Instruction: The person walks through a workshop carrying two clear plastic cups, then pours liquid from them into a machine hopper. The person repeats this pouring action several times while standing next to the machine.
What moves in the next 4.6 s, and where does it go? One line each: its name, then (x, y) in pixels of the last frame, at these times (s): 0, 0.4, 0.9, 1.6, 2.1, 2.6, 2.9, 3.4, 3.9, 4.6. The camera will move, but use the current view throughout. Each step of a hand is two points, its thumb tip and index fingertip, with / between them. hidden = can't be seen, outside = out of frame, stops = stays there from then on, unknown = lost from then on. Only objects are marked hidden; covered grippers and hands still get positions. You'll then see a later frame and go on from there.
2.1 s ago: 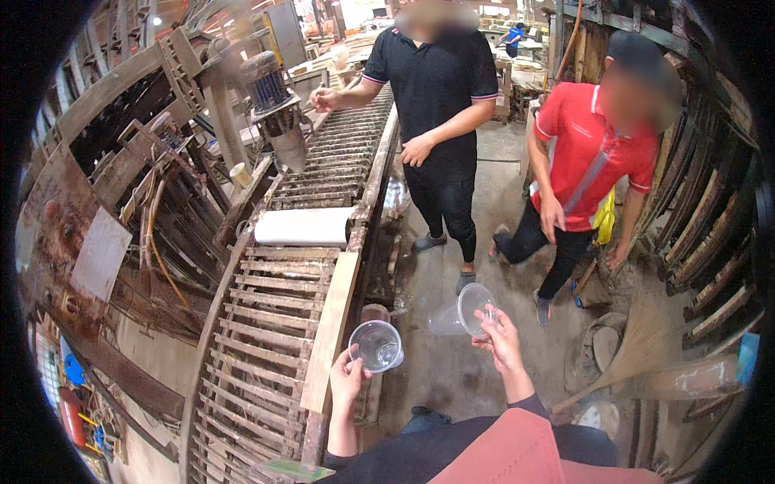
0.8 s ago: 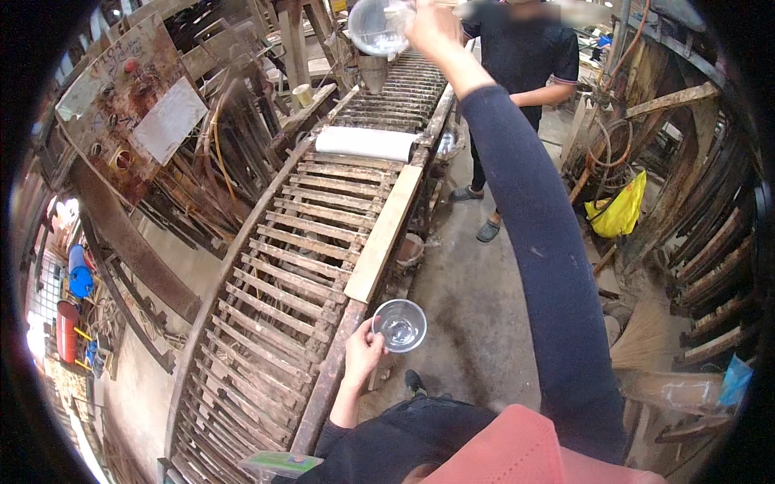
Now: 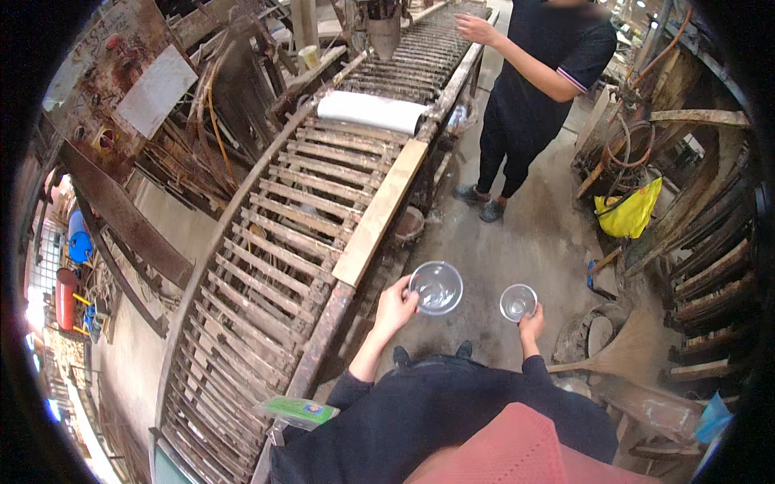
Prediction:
clear plastic cup: (435, 288) (458, 286) (442, 292) (439, 299) (437, 301) (435, 306) (438, 307) (439, 158) (446, 80) (469, 243)
clear plastic cup: (518, 302) (531, 320) (522, 309) (516, 302) (514, 303) (513, 306) (515, 305) (529, 301) (532, 307) (527, 309)
left hand: (415, 294)/(417, 278) (438, 292)/(439, 276) (424, 303)/(422, 287) (421, 311)/(418, 294) (419, 314)/(416, 297) (418, 319)/(414, 303) (420, 322)/(417, 305) (447, 113)/(435, 105) (480, 36)/(454, 22) (464, 213)/(467, 191)
right hand: (528, 313)/(538, 301) (538, 329)/(549, 320) (529, 318)/(540, 307) (523, 311)/(533, 299) (522, 313)/(530, 302) (520, 313)/(532, 301) (522, 312)/(533, 301) (534, 310)/(546, 300) (537, 317)/(546, 307) (532, 318)/(540, 310)

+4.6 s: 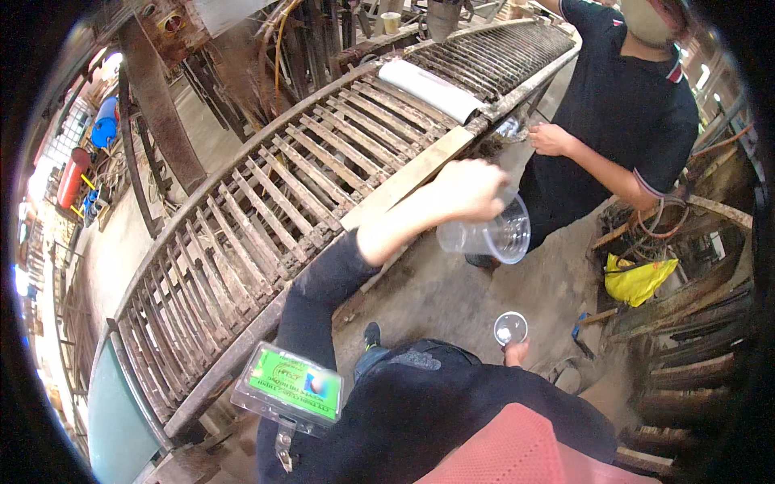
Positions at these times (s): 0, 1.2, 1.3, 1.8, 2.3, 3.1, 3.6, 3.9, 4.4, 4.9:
clear plastic cup: (487, 230) (447, 277) (448, 278) (437, 273) (416, 174) (414, 111) (421, 216) (418, 258) (431, 270) (420, 280)
clear plastic cup: (511, 329) (501, 320) (501, 318) (503, 289) (496, 136) (486, 107) (502, 147) (504, 168) (516, 180) (510, 183)
left hand: (492, 199)/(502, 181) (422, 278)/(426, 256) (424, 281)/(428, 258) (412, 275)/(416, 253) (396, 177)/(388, 158) (391, 113)/(389, 96) (397, 225)/(388, 205) (396, 272)/(384, 251) (408, 287)/(396, 263) (397, 300)/(385, 277)
right hand: (513, 340)/(523, 335) (505, 332)/(515, 326) (509, 330)/(518, 321) (507, 300)/(513, 292) (513, 148)/(513, 137) (507, 120)/(503, 108) (525, 163)/(519, 147) (526, 186)/(521, 169) (536, 201)/(531, 182) (532, 203)/(526, 184)

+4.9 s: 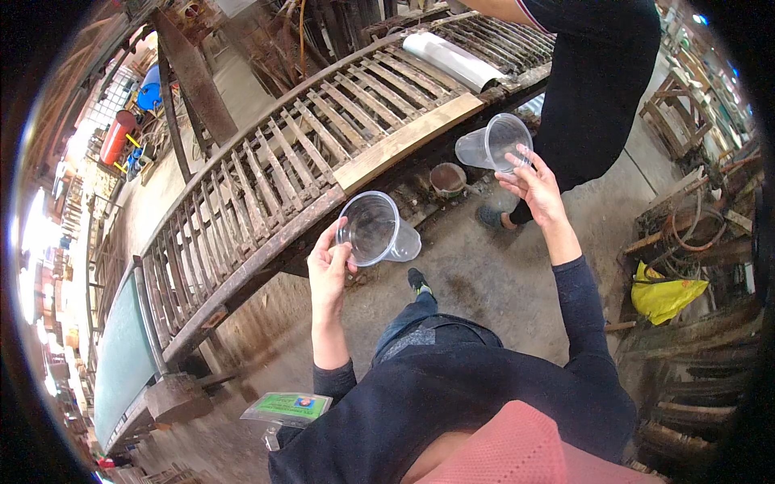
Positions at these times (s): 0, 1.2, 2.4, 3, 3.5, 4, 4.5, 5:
clear plastic cup: (378, 230) (397, 239) (399, 275) (427, 234) (434, 262) (413, 309) (361, 326) (378, 333)
clear plastic cup: (496, 144) (509, 172) (507, 243) (464, 159) (490, 203) (474, 244) (421, 264) (431, 271)
left hand: (348, 245)/(345, 222) (367, 249)/(366, 227) (388, 279)/(383, 274) (414, 234)/(416, 230) (429, 256)/(426, 258) (406, 303)/(399, 304) (354, 335)/(350, 328) (373, 332)/(365, 333)
right hand: (519, 167)/(518, 148) (526, 195)/(527, 178) (515, 259)/(520, 250) (478, 172)/(482, 161) (502, 219)/(505, 203) (487, 258)/(490, 239) (434, 282)/(441, 262) (444, 293)/(453, 271)

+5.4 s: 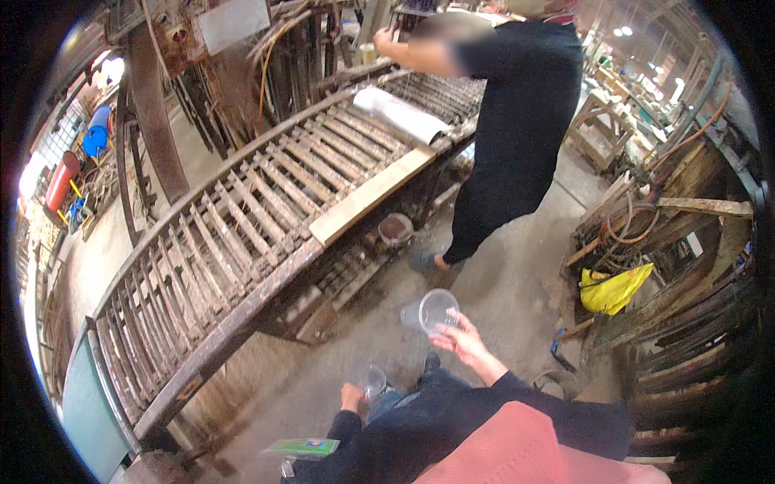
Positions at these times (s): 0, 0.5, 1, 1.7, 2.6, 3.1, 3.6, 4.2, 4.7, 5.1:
clear plastic cup: (371, 382) (361, 369) (367, 418) (352, 395) (356, 379) (353, 369) (359, 395) (369, 337) (355, 366) (363, 362)
clear plastic cup: (432, 313) (406, 313) (378, 314) (386, 310) (409, 301) (405, 307) (505, 181) (483, 317) (487, 371) (479, 338)
left hand: (369, 387)/(360, 388) (360, 373)/(355, 373) (364, 427)/(361, 429) (351, 396)/(344, 402) (350, 380)/(347, 387) (350, 371)/(348, 379) (354, 388)/(349, 391) (366, 341)/(360, 347) (352, 377)/(346, 379) (365, 359)/(357, 351)
right hand: (444, 328)/(449, 310) (423, 328)/(424, 312) (398, 320)/(392, 306) (406, 318)/(404, 306) (421, 310)/(426, 306) (416, 318)/(421, 313) (520, 209)/(524, 201) (498, 315)/(499, 305) (499, 371)/(500, 363) (493, 340)/(494, 329)

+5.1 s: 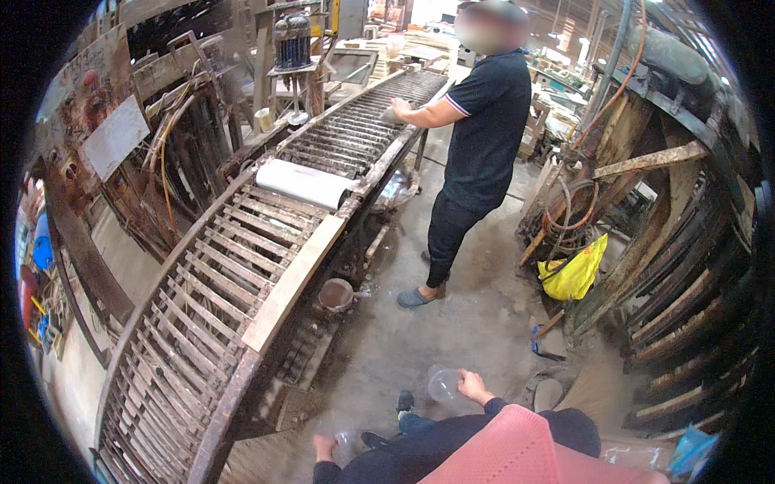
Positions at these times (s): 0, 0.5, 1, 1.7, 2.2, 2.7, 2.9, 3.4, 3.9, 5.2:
clear plastic cup: (343, 440) (353, 401) (349, 331) (303, 254) (274, 266) (270, 255) (266, 246) (264, 186) (264, 126) (272, 108)
clear plastic cup: (446, 385) (461, 385) (452, 332) (426, 237) (427, 151) (388, 197) (389, 200) (373, 177) (334, 128) (313, 101)
left hand: (344, 438)/(333, 431) (352, 403)/(345, 406) (336, 342)/(335, 336) (280, 257)/(280, 253) (252, 267)/(252, 263) (252, 260)/(251, 251) (246, 249)/(245, 240) (244, 191)/(245, 183) (249, 121)/(246, 124) (264, 97)/(260, 97)
right hand: (461, 382)/(458, 371) (471, 386)/(472, 378) (463, 332)/(465, 325) (444, 236)/(446, 231) (439, 136)/(432, 124) (410, 193)/(413, 192) (410, 197)/(414, 196) (391, 173)/(393, 173) (347, 122)/(351, 122) (323, 88)/(324, 90)

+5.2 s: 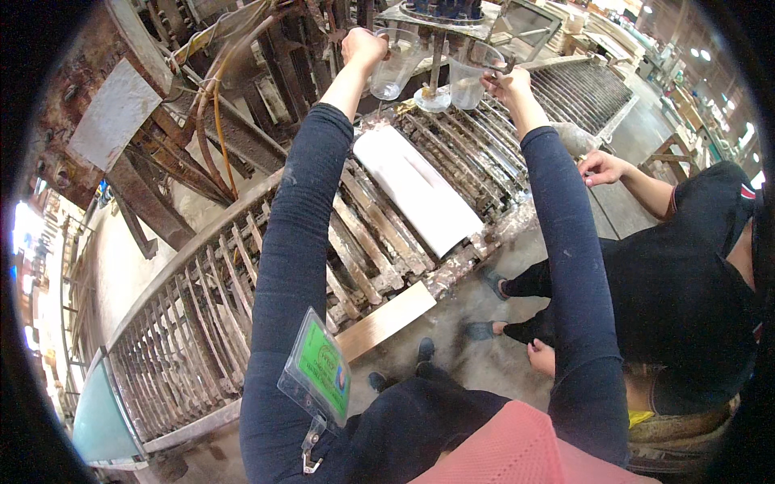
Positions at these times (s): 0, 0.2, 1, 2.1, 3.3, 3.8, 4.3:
right hand: (494, 61)/(495, 63) (495, 57)/(492, 59) (491, 54)/(490, 56) (492, 52)/(488, 53) (490, 55)/(488, 57) (476, 126)/(479, 124) (478, 191)/(481, 190)

